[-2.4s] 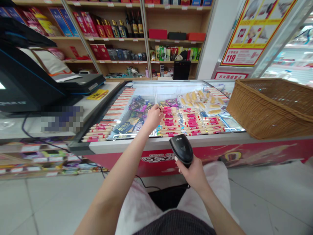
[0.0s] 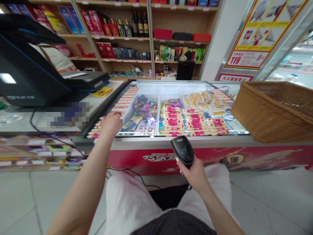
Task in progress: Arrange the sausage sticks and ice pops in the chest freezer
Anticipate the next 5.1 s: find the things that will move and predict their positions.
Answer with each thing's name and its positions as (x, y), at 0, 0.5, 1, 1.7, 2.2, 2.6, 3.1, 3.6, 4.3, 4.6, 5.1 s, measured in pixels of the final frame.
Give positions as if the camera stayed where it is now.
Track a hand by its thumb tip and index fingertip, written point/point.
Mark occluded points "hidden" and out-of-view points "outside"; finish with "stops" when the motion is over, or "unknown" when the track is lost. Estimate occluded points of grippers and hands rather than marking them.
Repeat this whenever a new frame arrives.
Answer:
black handheld barcode scanner: (183, 150) (185, 151) (185, 150) (177, 145) (178, 148) (179, 151) (179, 152) (184, 152) (179, 146) (179, 146) (179, 150)
sausage stick with red label: hidden (172, 110) (171, 112) (167, 123) (165, 125) (109, 113) hidden hidden hidden hidden hidden
sausage stick with red label: hidden hidden hidden hidden hidden hidden hidden (173, 109) (167, 123) (169, 124) (156, 120)
left hand: (123, 120)/(124, 117) (165, 112)/(166, 110) (165, 116)/(166, 116) (160, 125)/(162, 124) (159, 126)/(162, 124) (109, 115)/(111, 115) (130, 115)/(132, 113) (167, 109)/(170, 107) (161, 125)/(164, 123) (160, 126)/(164, 124) (149, 121)/(153, 119)
right hand: (178, 159)/(179, 159) (180, 161)/(181, 161) (181, 161)/(181, 160) (174, 154)/(174, 152) (174, 157)/(175, 156) (174, 160)/(175, 160) (175, 162)/(176, 161) (179, 162)/(180, 162) (176, 156)/(176, 155) (176, 156)/(176, 155) (175, 159)/(176, 158)

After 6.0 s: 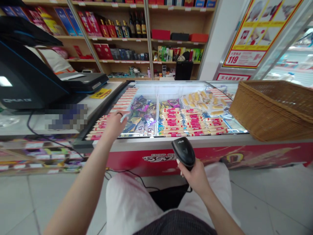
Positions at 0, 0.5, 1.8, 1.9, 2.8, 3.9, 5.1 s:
black handheld barcode scanner: (184, 151) (191, 153) (180, 148) (179, 149) (182, 154) (186, 153) (185, 152)
sausage stick with red label: hidden (177, 131) (169, 129) (169, 129) (108, 114) hidden hidden
sausage stick with red label: hidden hidden hidden hidden hidden (172, 134) (143, 121)
right hand: (179, 161)/(179, 160) (185, 163)/(186, 163) (176, 159)/(177, 157) (176, 159)/(177, 158) (177, 162)/(179, 164) (181, 163)/(181, 163) (180, 162)/(181, 162)

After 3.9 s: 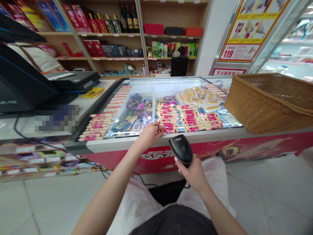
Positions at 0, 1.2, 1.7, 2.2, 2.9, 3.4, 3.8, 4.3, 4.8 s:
black handheld barcode scanner: (181, 149) (180, 149) (176, 151) (179, 150) (178, 148) (175, 148) (178, 149) stops
sausage stick with red label: (167, 131) (137, 120) (98, 120) hidden hidden hidden hidden hidden hidden
sausage stick with red label: hidden hidden hidden (166, 131) (164, 128) (163, 130) (128, 123) (95, 123) hidden
left hand: (164, 132)/(165, 132) (131, 123)/(133, 121) (94, 120)/(96, 119) (155, 131)/(158, 130) (160, 129)/(163, 128) (159, 129)/(162, 128) (121, 125)/(124, 123) (92, 122)/(94, 120) (148, 117)/(150, 113)

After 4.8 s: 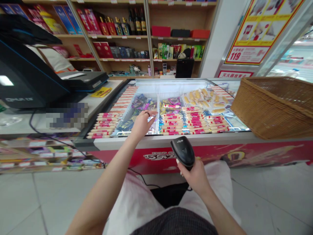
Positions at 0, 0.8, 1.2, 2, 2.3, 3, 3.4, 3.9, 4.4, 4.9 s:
black handheld barcode scanner: (183, 151) (187, 150) (183, 148) (175, 145) (175, 145) (175, 151) (175, 151) (177, 151) (182, 151) (181, 150)
sausage stick with red label: (171, 106) (169, 110) (166, 121) (168, 124) (168, 124) (120, 122) (103, 124) hidden hidden hidden
left hand: (154, 117)/(156, 113) (161, 113)/(163, 112) (159, 123)/(160, 121) (161, 126)/(163, 124) (162, 126)/(163, 125) (118, 125)/(119, 121) (100, 125)/(104, 121) (138, 120)/(140, 115) (163, 114)/(167, 115) (159, 119)/(161, 118)
right hand: (179, 161)/(179, 161) (182, 160)/(183, 161) (179, 158)/(180, 158) (172, 155)/(173, 154) (172, 155)/(173, 155) (170, 160)/(171, 159) (170, 160)/(171, 160) (173, 160)/(174, 159) (177, 161)/(177, 160) (177, 159)/(177, 158)

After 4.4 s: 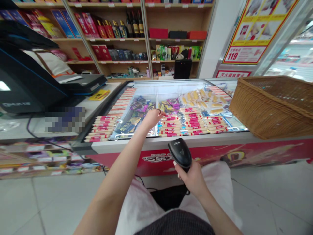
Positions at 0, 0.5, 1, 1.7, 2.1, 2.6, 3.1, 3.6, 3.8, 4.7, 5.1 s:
black handheld barcode scanner: (180, 153) (180, 152) (176, 146) (176, 150) (172, 152) (178, 153) (181, 154) (179, 152) (176, 150) (177, 154) (173, 155)
sausage stick with red label: (169, 116) (165, 118) (163, 126) (127, 127) (98, 130) hidden hidden hidden hidden hidden hidden
sausage stick with red label: hidden hidden hidden hidden hidden (170, 119) (169, 118) (166, 122) (165, 125) (128, 124) (98, 129)
left hand: (162, 116)/(165, 116) (157, 121)/(160, 120) (157, 127)/(160, 125) (125, 129)/(129, 125) (90, 131)/(95, 129) (133, 125)/(136, 122) (164, 118)/(166, 119) (161, 125)/(163, 123) (162, 128)/(164, 127) (125, 127)/(128, 124) (91, 128)/(95, 126)
right hand: (175, 163)/(176, 163) (175, 162)/(176, 160) (173, 156)/(173, 155) (171, 161)/(172, 160) (168, 163)/(169, 162) (173, 163)/(175, 162) (177, 164)/(178, 162) (175, 163)/(175, 161) (173, 161)/(173, 158) (171, 163)/(173, 162) (168, 164)/(170, 164)

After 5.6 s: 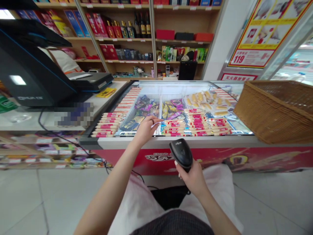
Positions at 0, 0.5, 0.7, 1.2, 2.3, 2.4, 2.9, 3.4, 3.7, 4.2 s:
sausage stick with red label: hidden (172, 118) (172, 119) (168, 122) (129, 124) (114, 126) (102, 133) (101, 135) stops
left hand: (158, 123)/(162, 121) (165, 119)/(165, 124) (166, 119)/(164, 125) (162, 123)/(165, 121) (121, 129)/(125, 123) (105, 131)/(108, 125) (96, 133)/(100, 130) (94, 134)/(97, 130) (125, 128)/(127, 123) (169, 122)/(171, 124)

